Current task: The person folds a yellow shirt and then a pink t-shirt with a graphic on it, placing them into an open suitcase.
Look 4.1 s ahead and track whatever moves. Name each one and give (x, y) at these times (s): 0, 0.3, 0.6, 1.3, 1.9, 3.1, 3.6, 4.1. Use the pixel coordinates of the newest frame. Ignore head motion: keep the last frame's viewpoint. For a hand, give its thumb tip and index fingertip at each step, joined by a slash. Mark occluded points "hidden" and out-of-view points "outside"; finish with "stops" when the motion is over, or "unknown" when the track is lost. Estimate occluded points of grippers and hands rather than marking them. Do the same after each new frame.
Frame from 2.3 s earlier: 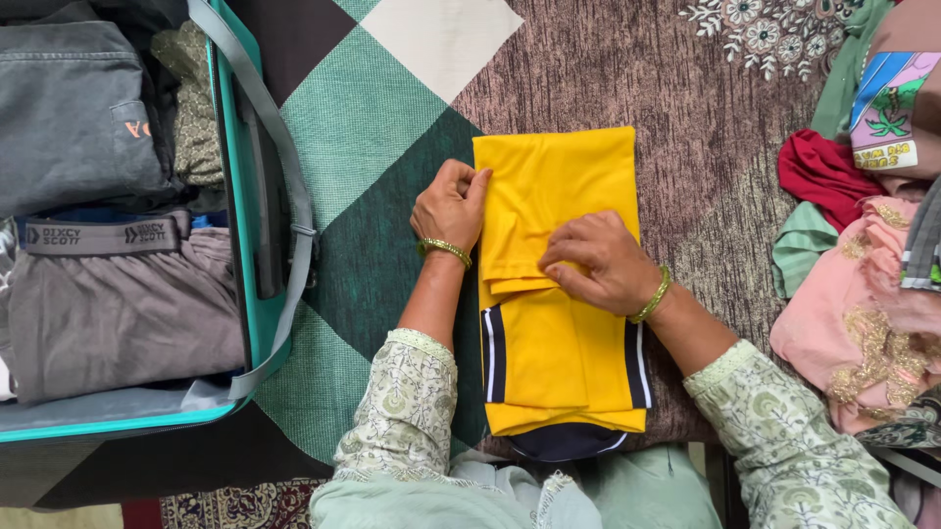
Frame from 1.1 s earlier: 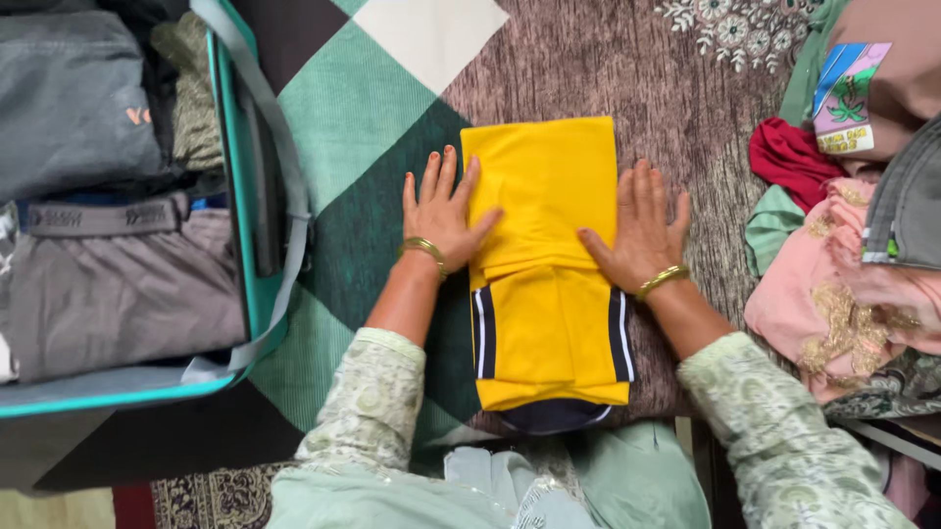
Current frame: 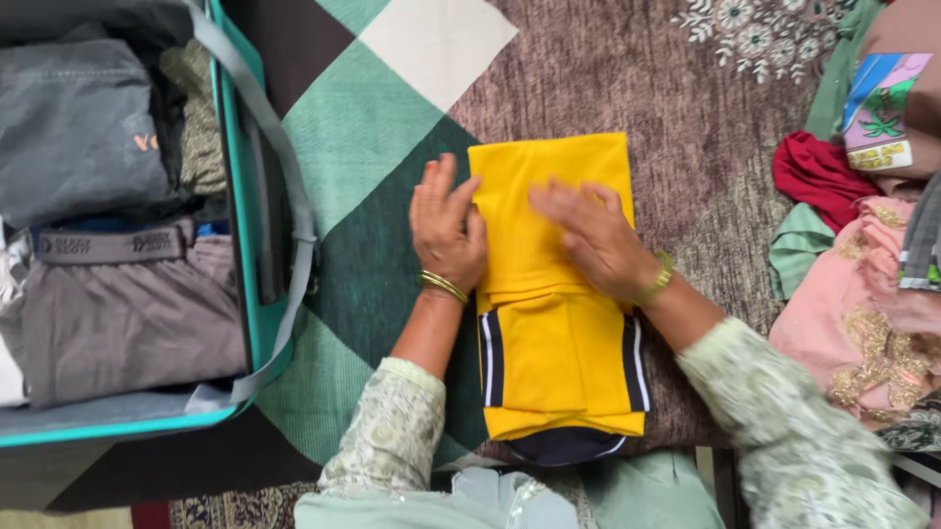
yellow polo shirt with navy collar: (557, 294) (551, 287) (553, 274) (552, 273) (550, 270) (544, 246) (536, 160) (533, 172)
left hand: (472, 209)/(473, 178) (526, 202)/(497, 146) (482, 213)/(441, 164) (487, 169)/(444, 141) (469, 173)/(453, 157) (481, 168)/(491, 149) unknown
right hand: (565, 243)/(540, 202) (534, 199)/(569, 136) (617, 218)/(664, 164) (608, 159)/(628, 139) (625, 163)/(638, 139) (622, 125)/(628, 97) outside outside

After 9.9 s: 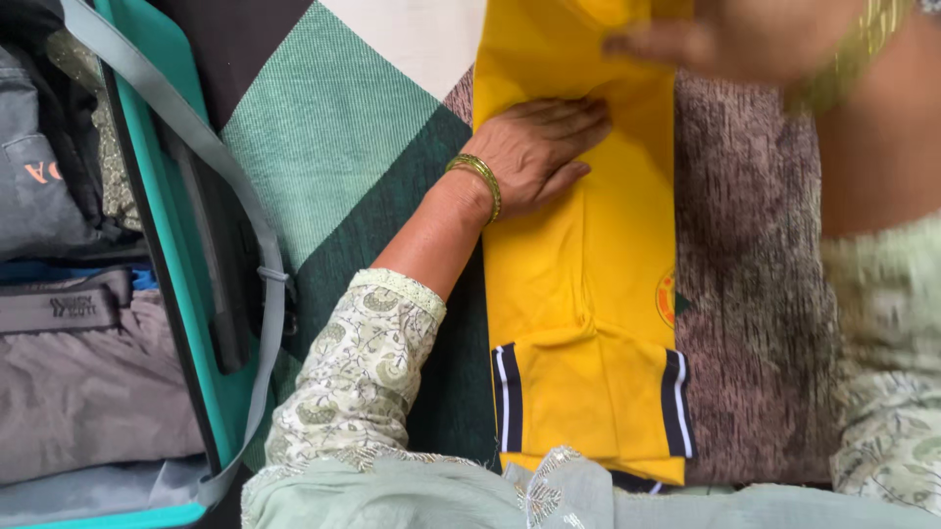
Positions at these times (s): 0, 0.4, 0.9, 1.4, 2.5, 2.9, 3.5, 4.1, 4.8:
yellow polo shirt with navy collar: (581, 242) (579, 278) (578, 282) (574, 287) (593, 282) (582, 280) (585, 276) (598, 346) (600, 364)
left hand: (584, 166)/(598, 126) (535, 170)/(546, 146) (512, 208)/(527, 181) (435, 209)/(464, 171) (531, 255)/(465, 193) (632, 385)/(637, 311) (608, 347)/(609, 284) (553, 318)/(565, 272) (518, 333)/(535, 290)
right hand: (638, 103)/(623, 77) (591, 245)/(575, 221) (573, 265)/(556, 239) (574, 283)/(549, 249) (653, 205)/(707, 116) (585, 121)/(599, 55) (605, 143)/(612, 94) (639, 437)/(631, 431) (627, 465)/(609, 456)

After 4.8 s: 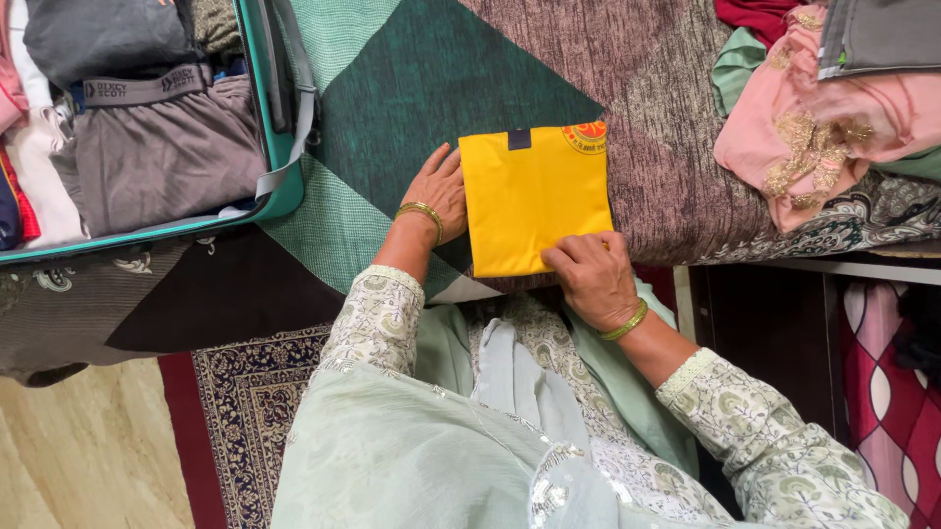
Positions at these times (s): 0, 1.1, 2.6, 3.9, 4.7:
yellow polo shirt with navy collar: (537, 200) (533, 144) (541, 178) (532, 187) (533, 189)
left hand: (478, 197)/(489, 166) (528, 138)/(536, 124) (492, 137)/(499, 129) (535, 194)/(491, 144) (521, 184)/(496, 137)
right hand: (562, 265)/(545, 255) (547, 20)/(535, 7) (559, 232)/(544, 205) (538, 182)/(585, 123) (526, 182)/(559, 131)

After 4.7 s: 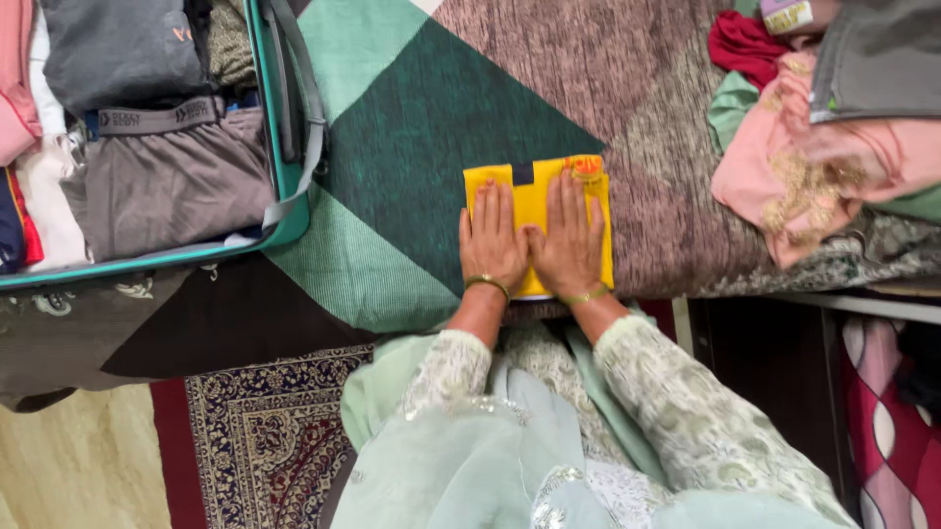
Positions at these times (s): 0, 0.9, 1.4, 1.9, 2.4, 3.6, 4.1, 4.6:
yellow polo shirt with navy collar: (537, 226) (530, 230) (527, 240) (542, 221) (542, 221) (542, 221) (551, 217) (524, 187)
left hand: (524, 221)/(501, 177) (565, 301)/(570, 252) (567, 322)/(572, 269) (538, 198)/(533, 162) (520, 209)/(479, 162) (469, 321)/(427, 270) (462, 339)/(427, 275) (464, 337)/(428, 270)
right hand: (530, 220)/(560, 173) (525, 231)/(506, 188) (504, 203)/(500, 152) (542, 192)/(557, 147) (546, 216)/(594, 161) (567, 307)/(598, 253) (568, 291)/(534, 266) (582, 196)/(561, 167)

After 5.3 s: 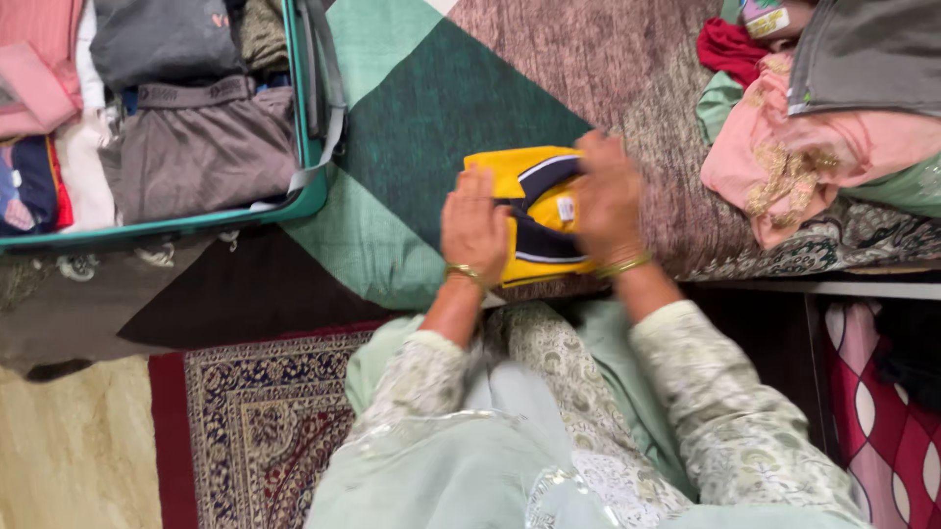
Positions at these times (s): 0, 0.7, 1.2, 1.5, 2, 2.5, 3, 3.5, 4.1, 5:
yellow polo shirt with navy collar: (532, 215) (530, 222) (539, 229) (551, 226) (564, 292) (484, 366) (466, 296) (415, 129) (218, 63) (225, 69)
left hand: (495, 213)/(478, 176) (468, 210)/(444, 187) (510, 218)/(502, 213) (554, 226)/(526, 194) (547, 349)/(539, 288) (412, 374)/(413, 333) (328, 302)/(304, 289) (299, 280)/(243, 283) stops
right hand: (577, 187)/(585, 150) (637, 204)/(636, 188) (633, 237)/(623, 227) (650, 243)/(638, 231) (659, 279)/(584, 257) (556, 377)/(523, 339) (496, 279)/(459, 237) (406, 85)/(374, 49) (255, 20)/(258, 18) (240, 28)/(239, 16)

